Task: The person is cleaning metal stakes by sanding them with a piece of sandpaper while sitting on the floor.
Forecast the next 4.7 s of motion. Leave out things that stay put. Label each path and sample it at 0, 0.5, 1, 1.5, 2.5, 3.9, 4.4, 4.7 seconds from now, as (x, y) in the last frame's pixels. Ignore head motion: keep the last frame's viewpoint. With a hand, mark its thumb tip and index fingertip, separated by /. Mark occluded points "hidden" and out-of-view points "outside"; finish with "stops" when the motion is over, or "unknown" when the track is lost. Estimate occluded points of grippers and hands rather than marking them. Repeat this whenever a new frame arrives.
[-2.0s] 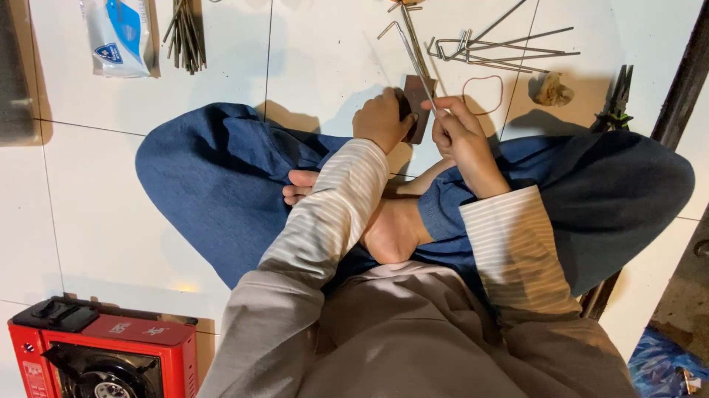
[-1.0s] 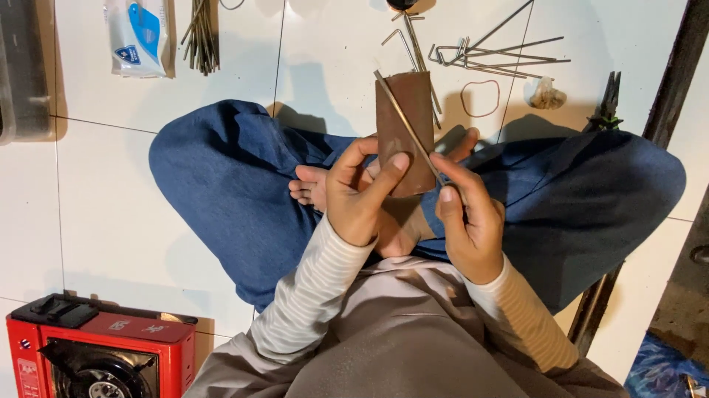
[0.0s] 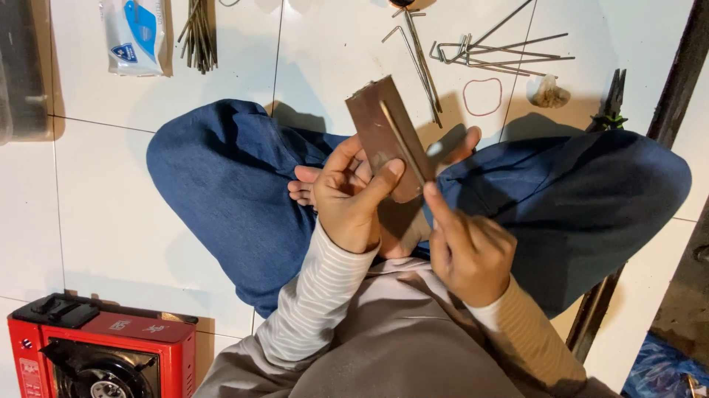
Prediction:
brown sandpaper roll: (388, 137) (380, 142) (382, 144) (380, 145) (390, 144) (376, 143) (363, 142) (381, 155)
hooked metal stake: (408, 153) (416, 152) (411, 150) (394, 149) (418, 151) (431, 160) (415, 186) (421, 159)
left hand: (403, 166)/(377, 139) (397, 165)/(362, 143) (393, 173)/(362, 152) (396, 178)/(364, 161) (400, 176)/(373, 164) (389, 177)/(364, 166) (383, 179)/(353, 181) (400, 190)/(368, 192)
right hand: (445, 214)/(423, 185) (439, 215)/(424, 185) (445, 222)/(433, 187) (436, 216)/(408, 188) (442, 222)/(423, 192) (464, 236)/(458, 187) (436, 242)/(436, 212) (435, 222)/(433, 189)

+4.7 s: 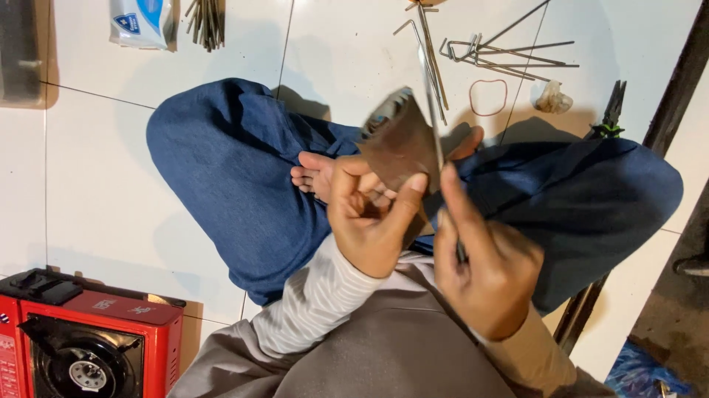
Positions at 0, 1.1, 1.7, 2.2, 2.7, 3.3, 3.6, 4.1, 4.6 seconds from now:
brown sandpaper roll: (399, 142) (379, 150) (337, 121) (314, 138) (317, 142) (349, 193) (357, 200) (303, 171) (335, 195)
hooked metal stake: (438, 149) (415, 158) (399, 186) (400, 183) (406, 183) (386, 183) (387, 174) (414, 166) (409, 187)
left hand: (415, 178)/(383, 179) (399, 176)/(372, 178) (357, 151)/(328, 153) (334, 172)/(301, 158) (343, 175)/(303, 153) (384, 205)/(341, 209) (389, 209)/(343, 220) (336, 188)/(267, 166) (370, 207)/(319, 205)
right hand: (446, 213)/(448, 179) (420, 219)/(423, 183) (418, 242)/(415, 206) (457, 238)/(428, 204) (458, 233)/(427, 208) (420, 256)/(414, 220) (420, 254)/(414, 221) (468, 232)/(445, 204) (471, 246)/(442, 223)

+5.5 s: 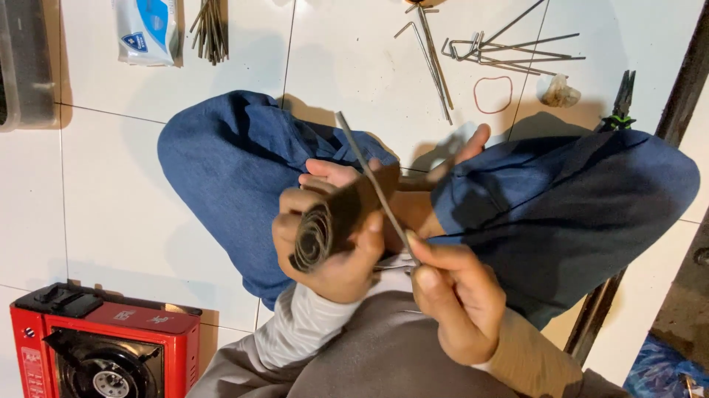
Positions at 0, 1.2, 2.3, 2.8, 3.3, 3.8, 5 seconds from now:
brown sandpaper roll: (341, 217) (349, 147) (403, 114) (385, 63) (358, 83) (332, 105) (400, 124)
hooked metal stake: (379, 191) (376, 145) (431, 140) (440, 142) (446, 144) (559, 81) (533, 38)
left hand: (398, 194)/(316, 157) (379, 170)/(349, 189) (422, 146)/(392, 154) (396, 108)/(365, 115) (375, 124)/(338, 126) (337, 128)/(312, 127) (398, 129)/(377, 130)
right hand: (432, 278)/(421, 239) (418, 207)/(402, 179) (456, 198)/(450, 168) (478, 213)/(463, 178) (489, 210)/(459, 175) (543, 105)/(536, 99) (426, 89)/(436, 84)

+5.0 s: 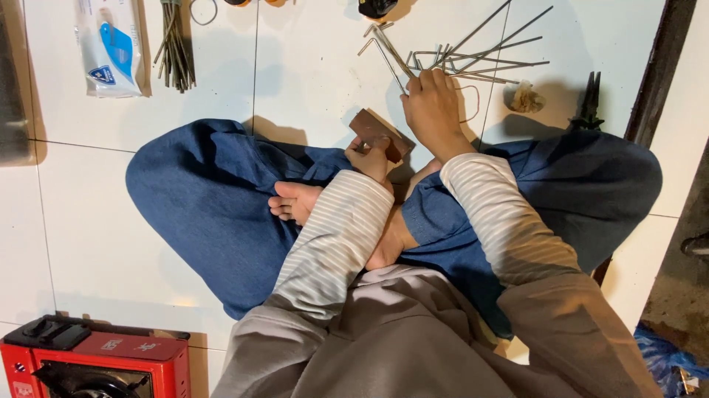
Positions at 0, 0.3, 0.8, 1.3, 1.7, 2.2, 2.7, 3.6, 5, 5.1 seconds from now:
brown sandpaper roll: (381, 134) (378, 134) (386, 147) stops
hooked metal stake: (391, 69) (392, 76) (411, 112) (416, 106) (402, 80) (457, 85) (449, 90) (435, 120) (422, 131) (411, 114)
crumpled stained wipe: (524, 98) (524, 98) (524, 98) (519, 99) (516, 99) (423, 142) (420, 145) (439, 107) (419, 139) (388, 165)
left hand: (382, 137)/(362, 138) (386, 131)/(348, 133) (371, 120)/(391, 139) (373, 147)/(386, 165) (366, 150)/(383, 165) (392, 158)/(402, 164) (407, 156)/(401, 153) (410, 186)/(402, 188) (379, 189)/(389, 200) (376, 180)/(389, 194)
right hand: (405, 96)/(415, 91) (413, 91)/(417, 93) (443, 96)/(435, 98) (466, 89)/(473, 89) (516, 96)/(518, 92) (416, 147)/(414, 131) (415, 135)/(399, 140) (444, 98)/(429, 105) (428, 125)/(407, 137) (394, 154)/(374, 166)

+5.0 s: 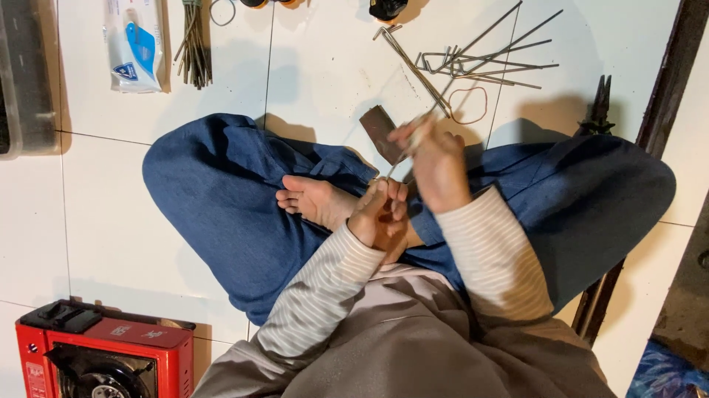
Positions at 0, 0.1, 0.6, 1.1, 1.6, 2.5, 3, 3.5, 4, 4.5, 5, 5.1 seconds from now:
hooked metal stake: (425, 124) (414, 107) (420, 141) (395, 100) (439, 138) (437, 139) (402, 112) (435, 149) (397, 82) (424, 140) (425, 217) (418, 196)
crumpled stained wipe: (421, 130) (390, 155) (432, 101) (389, 151) (462, 84) (467, 83) (398, 139) (448, 94) (394, 134) (438, 81) (499, 72) (515, 76)
left hand: (383, 184)/(393, 195) (380, 175)/(393, 189) (403, 210)/(396, 211) (385, 171)/(380, 167) (419, 199)/(408, 202) (413, 196)/(403, 197) (394, 154)/(387, 148) (422, 204)/(411, 208) (385, 157)/(382, 157) (415, 197)/(404, 201) (399, 249)/(397, 264) (378, 247)/(386, 261)
right hand: (433, 120)/(412, 132) (398, 148)/(378, 159) (438, 92)/(424, 103) (388, 150)/(374, 158) (465, 81)/(442, 91) (466, 87)/(449, 95) (406, 132)/(386, 142) (457, 84)/(439, 97) (385, 136)/(368, 146) (439, 86)/(427, 95) (508, 73)/(500, 58) (510, 72)/(509, 72)

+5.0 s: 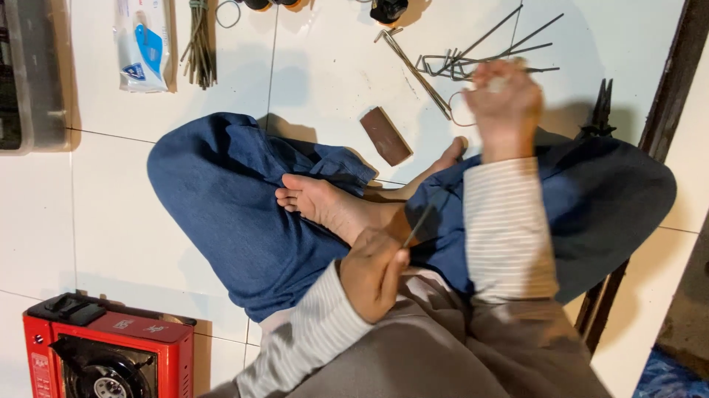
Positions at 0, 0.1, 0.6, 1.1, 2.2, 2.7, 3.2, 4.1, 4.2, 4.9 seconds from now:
hooked metal stake: (423, 219) (417, 198) (386, 100) (399, 100) (421, 160) (408, 192) (388, 167) (395, 167) (394, 171) (377, 189)
crumpled stained wipe: (501, 77) (517, 81) (382, 137) (387, 141) (455, 100) (501, 102) (446, 104) (458, 115) (449, 122) (416, 151)
left hand: (397, 251)/(395, 265) (376, 248)/(384, 262) (363, 161)/(356, 165) (379, 162)/(374, 167) (388, 209)/(390, 224) (370, 229)/(373, 244) (340, 218)/(343, 238) (364, 209)/(363, 180) (367, 207)/(373, 187) (358, 200)/(351, 209)
right hand: (509, 78)/(502, 63) (512, 77)/(510, 77) (391, 128)/(376, 129) (378, 137)/(367, 153) (458, 90)/(452, 115) (504, 81)/(503, 100) (460, 93)/(423, 98) (441, 118)/(418, 133) (433, 128)/(408, 142) (417, 148)/(393, 169)

